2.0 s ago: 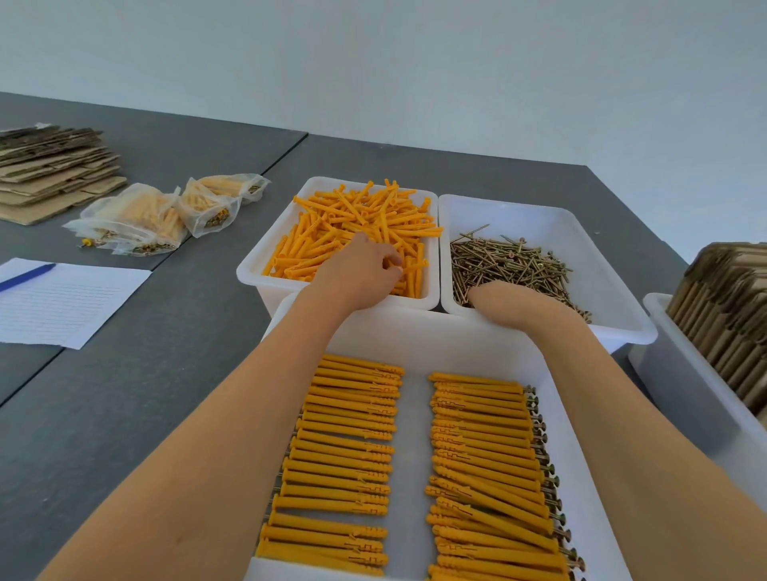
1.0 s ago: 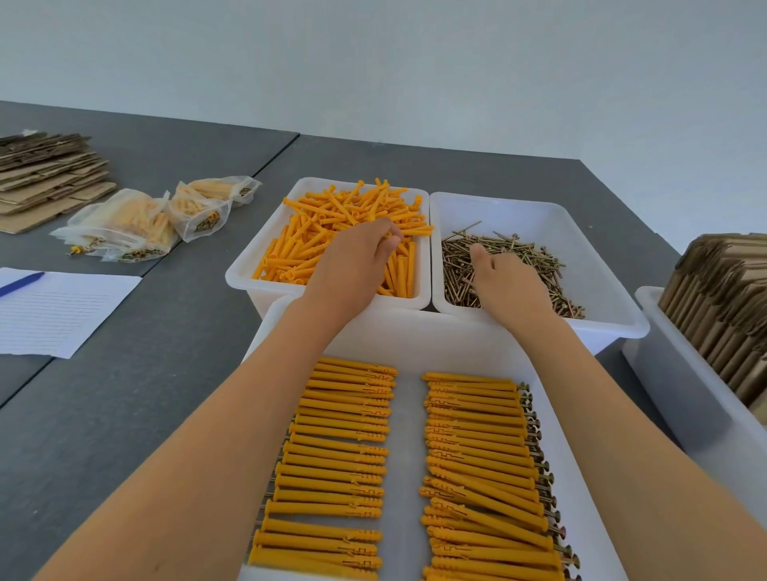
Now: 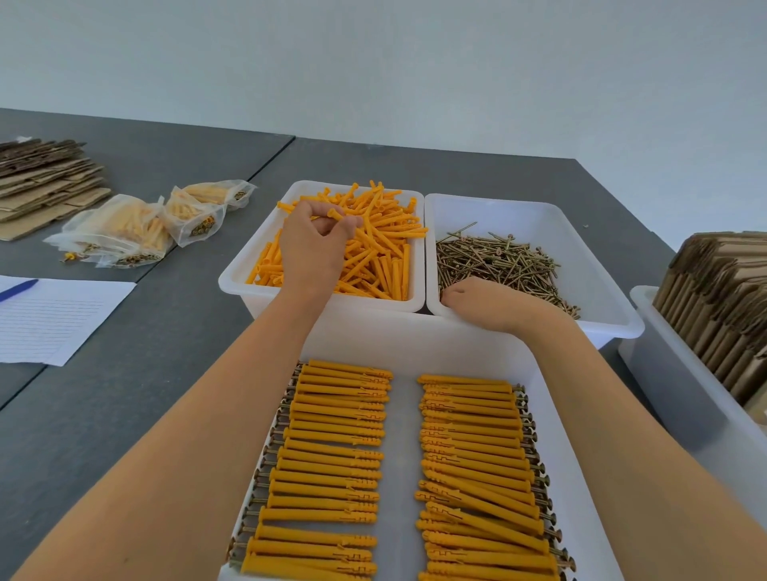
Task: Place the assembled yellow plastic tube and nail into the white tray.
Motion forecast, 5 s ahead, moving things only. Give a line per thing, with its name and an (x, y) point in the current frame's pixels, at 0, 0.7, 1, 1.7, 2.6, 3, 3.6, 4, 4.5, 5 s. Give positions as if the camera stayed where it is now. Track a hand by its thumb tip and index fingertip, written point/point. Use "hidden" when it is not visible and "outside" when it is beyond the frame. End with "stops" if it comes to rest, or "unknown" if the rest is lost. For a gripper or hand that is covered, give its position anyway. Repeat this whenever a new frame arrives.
yellow plastic tube: (337, 217) (358, 228) (410, 267) (406, 270) (401, 242) (353, 416) hidden hidden hidden hidden
long metal nail: hidden hidden (461, 246) (452, 243) (423, 201) hidden hidden hidden hidden hidden
left hand: (351, 214)/(339, 211) (352, 204)/(368, 219) (417, 265)/(418, 267) (415, 263)/(418, 263) (386, 203)/(409, 214) (352, 198)/(367, 201) (358, 203)/(373, 204) (361, 206)/(373, 206) (391, 262)/(391, 256) (403, 283)/(396, 287)
right hand: (444, 294)/(444, 320) (461, 295)/(442, 299) (469, 246)/(452, 248) (486, 210)/(478, 210) (400, 230)/(397, 253) (327, 404)/(348, 398) (299, 420)/(320, 400) (325, 316)/(352, 328) (447, 294)/(441, 302) (480, 255)/(458, 265)

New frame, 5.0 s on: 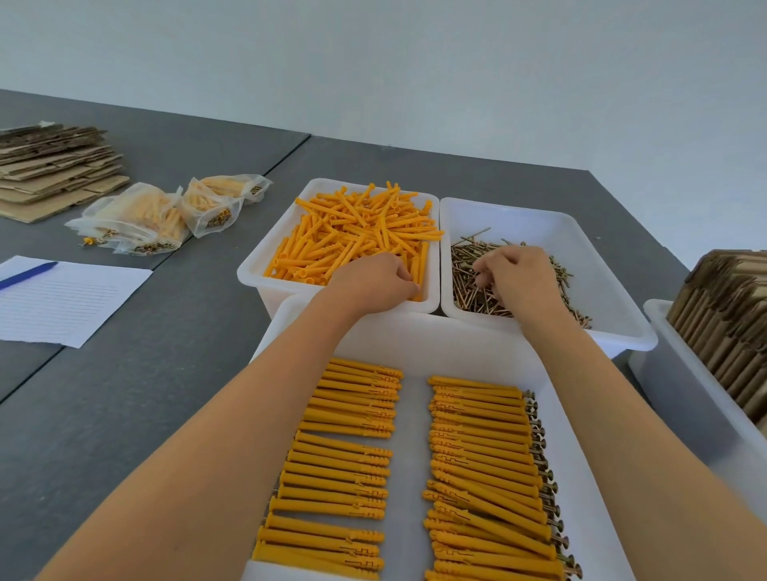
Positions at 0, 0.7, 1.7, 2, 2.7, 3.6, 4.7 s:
yellow plastic tube: hidden (437, 264) (437, 261) (453, 245) hidden hidden hidden
long metal nail: (482, 274) (495, 229) (462, 224) (489, 204) hidden hidden hidden
left hand: (418, 284)/(409, 288) (430, 273)/(429, 272) (432, 265)/(433, 265) (386, 215)/(413, 238) (363, 211)/(378, 213) (398, 249)/(405, 249) (395, 249)/(412, 241)
right hand: (495, 260)/(473, 269) (489, 238)/(524, 205) (447, 239)/(443, 252) (469, 223)/(457, 238) (302, 420)/(315, 407) (473, 293)/(479, 314) (463, 279)/(462, 291)

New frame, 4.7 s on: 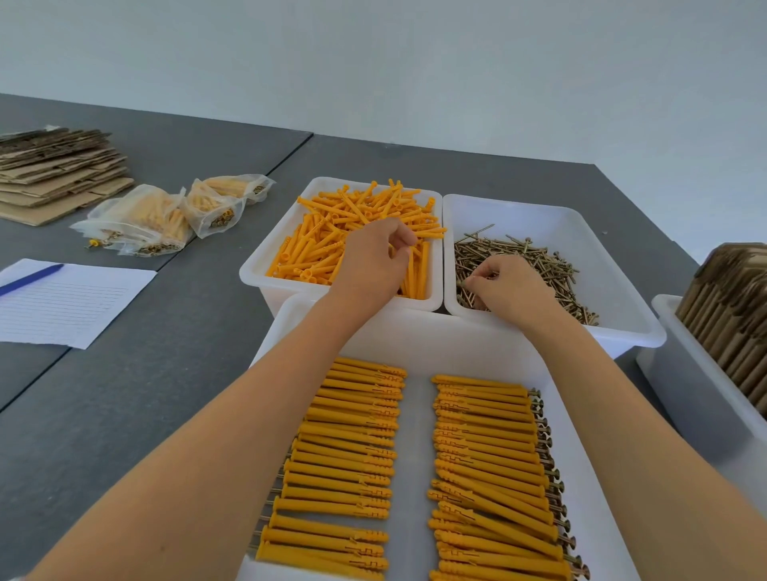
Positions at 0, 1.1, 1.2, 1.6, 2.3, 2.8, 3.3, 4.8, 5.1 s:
yellow plastic tube: hidden (429, 233) (437, 219) (453, 248) (456, 239) (451, 228) hidden hidden hidden
long metal nail: hidden (494, 243) (506, 239) (536, 231) (492, 222) (492, 193) hidden hidden hidden
left hand: (397, 247)/(415, 239) (412, 226)/(413, 228) (409, 236)/(415, 234) (423, 252)/(437, 241) (423, 250)/(438, 241) (362, 188)/(403, 207) (372, 197)/(393, 206) (378, 206)/(397, 208) (380, 210)/(400, 213)
right hand: (466, 277)/(466, 289) (486, 243)/(510, 223) (498, 239)/(523, 221) (556, 230)/(576, 217) (494, 218)/(487, 214) (453, 220)/(437, 235) (327, 421)/(347, 408) (311, 406)/(327, 405) (333, 322)/(351, 338)

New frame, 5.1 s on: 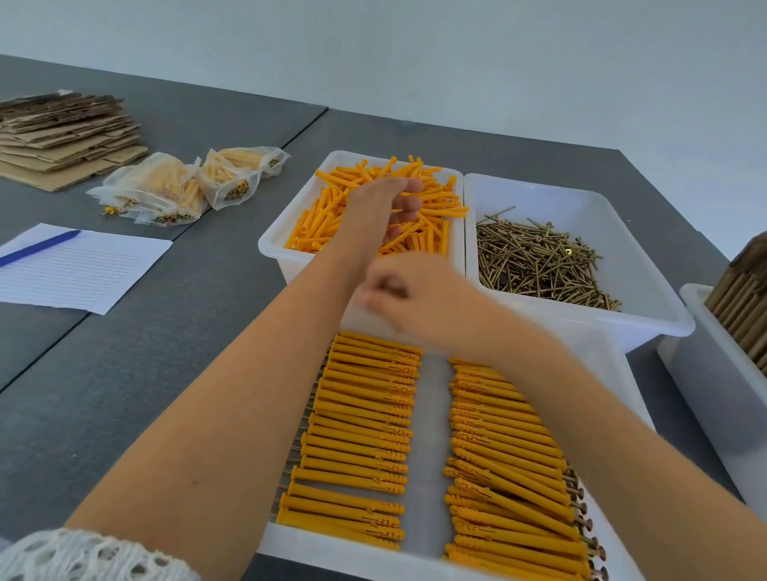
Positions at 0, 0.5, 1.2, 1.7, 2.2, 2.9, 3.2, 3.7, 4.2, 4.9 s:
yellow plastic tube: hidden hidden hidden (441, 220) (459, 229) (457, 235) (453, 230) (453, 229) (445, 219) (451, 226)
long metal nail: hidden hidden hidden (534, 201) (554, 206) (539, 207) (521, 213) (500, 216) hidden hidden
left hand: (404, 185)/(424, 188) (419, 232)/(419, 219) (436, 259)/(442, 262) (438, 230)/(424, 231) (442, 237)/(455, 242) (442, 242)/(455, 247) (449, 235)/(450, 255) (460, 230)/(455, 256) (446, 219)/(446, 249) (451, 223)/(441, 259)
right hand: (356, 296)/(373, 313) (511, 274)/(500, 286) (504, 270)/(516, 286) (540, 214)/(514, 212) (561, 198)/(531, 204) (531, 209)/(503, 208) (513, 212)/(488, 217) (488, 225)/(476, 232) (482, 273)/(477, 289) (544, 227)/(537, 210)

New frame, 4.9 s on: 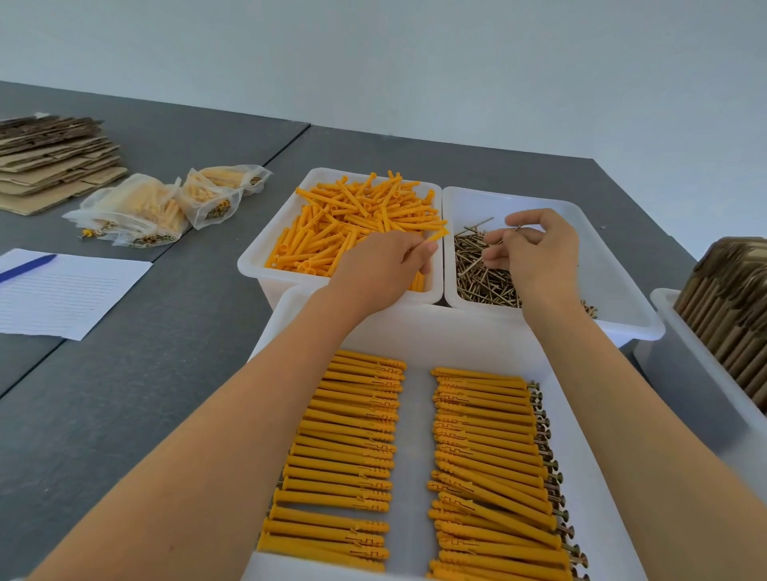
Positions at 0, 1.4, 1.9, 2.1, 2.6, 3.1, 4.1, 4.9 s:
yellow plastic tube: (428, 241) (438, 250) (441, 251) (442, 250) (443, 248) (445, 252) (458, 215) hidden
long metal nail: (506, 237) (501, 239) (499, 236) (502, 236) (487, 237) (496, 234) (489, 182) hidden
left hand: (428, 237)/(420, 273) (434, 241)/(420, 281) (439, 243)/(422, 282) (439, 241)/(422, 282) (441, 242)/(423, 281) (443, 243)/(423, 282) (439, 241)/(431, 271) (376, 195)/(402, 219)
right hand: (517, 239)/(509, 223) (493, 232)/(476, 230) (501, 227)/(490, 234) (521, 211)/(492, 233) (495, 216)/(467, 241) (511, 211)/(480, 235) (455, 221)/(442, 220) (321, 434)/(343, 419)

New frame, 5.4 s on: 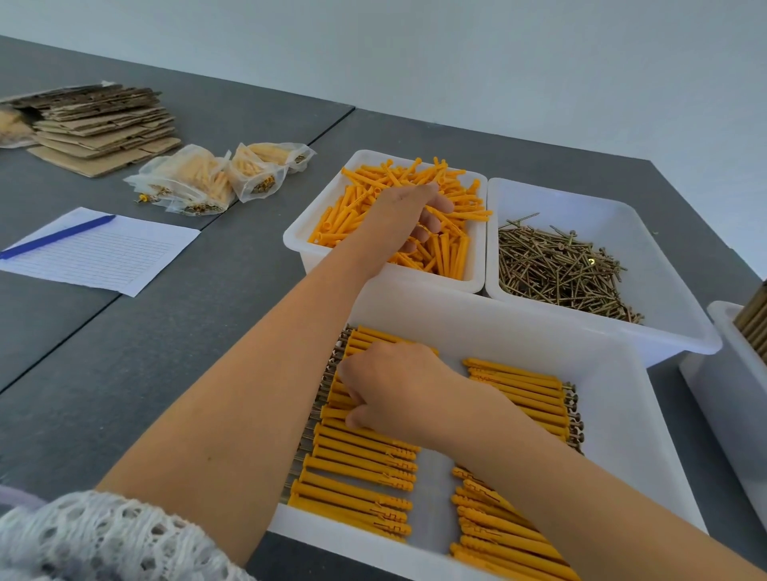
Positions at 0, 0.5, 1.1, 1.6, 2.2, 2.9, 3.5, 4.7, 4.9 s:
yellow plastic tube: hidden hidden hidden hidden hidden hidden (445, 251) (482, 254) (483, 253)
long metal nail: hidden hidden hidden hidden hidden hidden (542, 239) (553, 215) (550, 215)
left hand: (428, 184)/(449, 209) (432, 188)/(452, 212) (436, 190)/(454, 215) (437, 190)/(454, 218) (435, 204)/(449, 226) (456, 264)/(459, 249) (470, 262)/(465, 247) (471, 268)/(471, 263) (471, 265)/(471, 262)
right hand: (344, 408)/(361, 397) (354, 387)/(365, 395) (356, 390)/(365, 395) (345, 393)/(353, 389) (529, 236)/(525, 245) (521, 284)/(536, 293) (545, 230)/(529, 246) (569, 206)/(598, 192) (568, 205)/(598, 195)

